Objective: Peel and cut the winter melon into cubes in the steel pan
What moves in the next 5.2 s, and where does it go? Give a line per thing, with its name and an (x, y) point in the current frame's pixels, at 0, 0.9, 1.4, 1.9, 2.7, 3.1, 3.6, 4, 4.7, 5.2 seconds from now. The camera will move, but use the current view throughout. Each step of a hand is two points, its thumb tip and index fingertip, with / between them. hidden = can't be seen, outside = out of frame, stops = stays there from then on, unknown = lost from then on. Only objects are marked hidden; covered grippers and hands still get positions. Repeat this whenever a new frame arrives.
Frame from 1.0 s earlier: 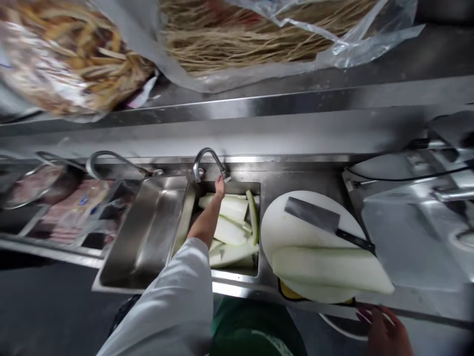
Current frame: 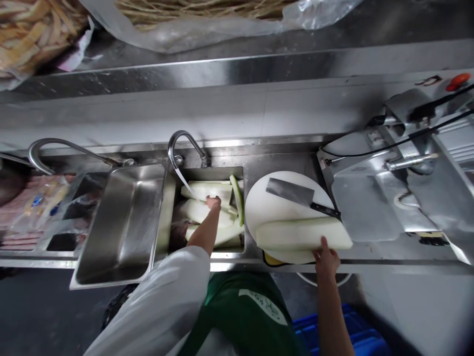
long peeled winter melon slab: (304, 234) (222, 209) (196, 195) (177, 178) (192, 191) (172, 185) (152, 197) (161, 205) (186, 215) (156, 214)
black-handled cleaver: (296, 194) (296, 194) (296, 194) (296, 194) (296, 194) (296, 194) (296, 194) (296, 194) (310, 212) (264, 214)
right hand: (322, 236)/(325, 246) (230, 209)/(236, 206) (190, 184)/(194, 187) unknown

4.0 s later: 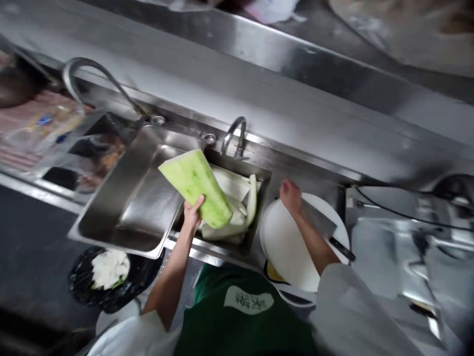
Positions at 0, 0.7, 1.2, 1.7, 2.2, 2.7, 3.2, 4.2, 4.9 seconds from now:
long peeled winter melon slab: (198, 188) (227, 212) (203, 202) (138, 225) (111, 242) (83, 264) (104, 256) (314, 262) (303, 249)
black-handled cleaver: (322, 223) (327, 246) (284, 231) (256, 183) (252, 189) (227, 176) (251, 174) (348, 263) (337, 250)
left hand: (207, 197)/(203, 191) (235, 225)/(227, 211) (213, 228)/(204, 205) (151, 249)/(147, 222) (125, 263)/(120, 239) (100, 282)/(98, 266) (113, 272)/(110, 254) (311, 272)/(321, 272) (299, 236)/(288, 221)
right hand: (285, 187)/(283, 185) (331, 282)/(335, 281) (268, 260)/(269, 254) (252, 206)/(255, 205) (250, 207)/(254, 213) (234, 195)/(234, 197) (275, 188)/(279, 190) (357, 307)/(354, 311) (349, 280)/(344, 276)

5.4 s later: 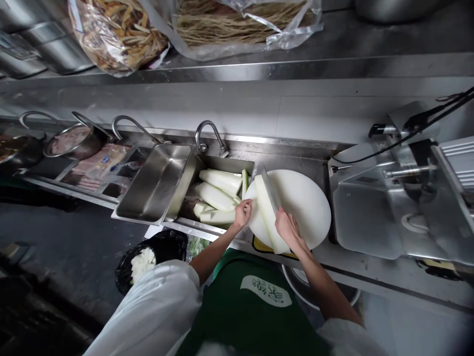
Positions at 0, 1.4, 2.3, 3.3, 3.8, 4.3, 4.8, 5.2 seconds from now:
black-handled cleaver: (270, 194) (266, 193) (263, 188) (270, 203) (270, 203) (279, 230) (285, 220) (274, 192)
left hand: (250, 202)/(252, 201) (263, 199)/(264, 197) (265, 200)/(267, 198) (264, 201)/(266, 198) (264, 201)/(266, 198) (263, 201)/(265, 198) (261, 202)/(263, 199) (270, 195)/(272, 195)
right hand: (280, 214)/(278, 214) (273, 209)/(275, 211) (272, 210)/(271, 210) (278, 222)/(279, 224) (276, 223)/(278, 225) (286, 254)/(288, 259) (290, 246)/(292, 251) (280, 213)/(282, 216)

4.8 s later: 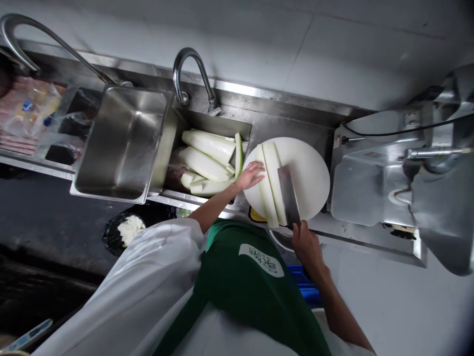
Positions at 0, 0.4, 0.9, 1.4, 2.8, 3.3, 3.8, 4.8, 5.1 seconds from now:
black-handled cleaver: (289, 197) (280, 167) (278, 164) (272, 150) (278, 189) (280, 189) (290, 198) (312, 215) (313, 219)
left hand: (264, 177)/(265, 173) (274, 169)/(274, 168) (273, 168)/(274, 167) (273, 168)/(275, 167) (271, 167)/(272, 168) (272, 171)/(270, 170) (273, 172)/(270, 172) (275, 176)/(275, 173) (280, 201)/(285, 195)
right hand: (293, 223)/(294, 226) (286, 190)/(285, 192) (284, 190)/(283, 189) (278, 172)/(278, 174) (286, 217)/(285, 215) (284, 222)/(286, 209) unknown

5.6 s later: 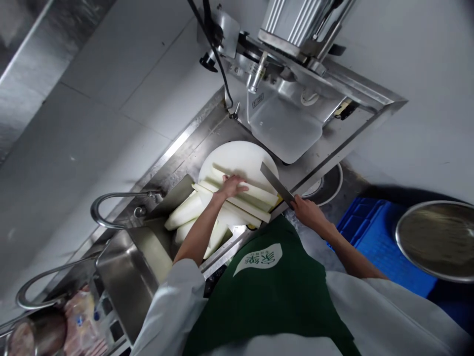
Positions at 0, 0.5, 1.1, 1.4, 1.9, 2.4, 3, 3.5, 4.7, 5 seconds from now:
long peeled winter melon slab: (238, 195) (237, 198) (234, 198) (238, 194) (237, 198) (234, 189) (228, 191) (226, 193) (224, 198) (224, 199)
black-handled cleaver: (277, 184) (277, 184) (278, 183) (277, 184) (276, 183) (281, 174) (249, 161) (251, 166) (251, 168) (251, 172)
left hand: (248, 190)/(246, 186) (234, 188)/(238, 180) (231, 180)/(230, 171) (245, 190)/(246, 181) (237, 217)/(252, 192) (244, 199)/(233, 179) (221, 220)/(206, 210) (229, 206)/(217, 194) (247, 176)/(244, 169) (247, 177)/(245, 169)
right hand: (293, 203)/(295, 204) (293, 203)/(293, 205) (291, 201)/(292, 203) (292, 201)/(294, 203) (292, 201)/(294, 201) (293, 192)/(296, 194) (271, 174)/(269, 172) (272, 181)/(272, 179) (272, 183)/(273, 181) (272, 186)/(272, 184)

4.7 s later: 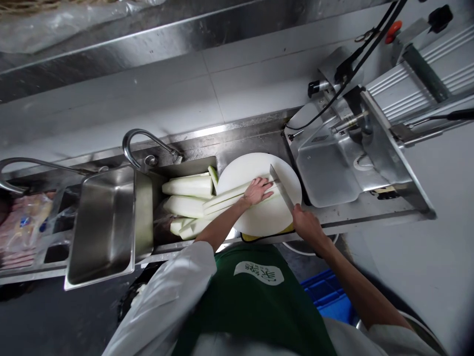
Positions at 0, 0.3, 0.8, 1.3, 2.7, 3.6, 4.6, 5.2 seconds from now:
long peeled winter melon slab: (240, 198) (239, 199) (240, 198) (237, 197) (236, 197) (234, 201) stops
black-handled cleaver: (282, 189) (281, 192) (268, 173) (270, 182) (268, 178) (261, 181) (261, 184) (255, 180)
left hand: (273, 193)/(272, 185) (274, 194)/(274, 185) (267, 191)/(268, 188) (267, 191)/(268, 188) (262, 191)/(263, 189) (260, 191)/(260, 188) (255, 194)/(259, 189) (256, 194)/(260, 189)
right hand: (296, 213)/(295, 212) (294, 216)/(293, 214) (280, 195)/(280, 196) (281, 203)/(282, 204) (277, 204)/(282, 206) (271, 205)/(274, 205) (271, 209)/(277, 210) (266, 204)/(271, 204)

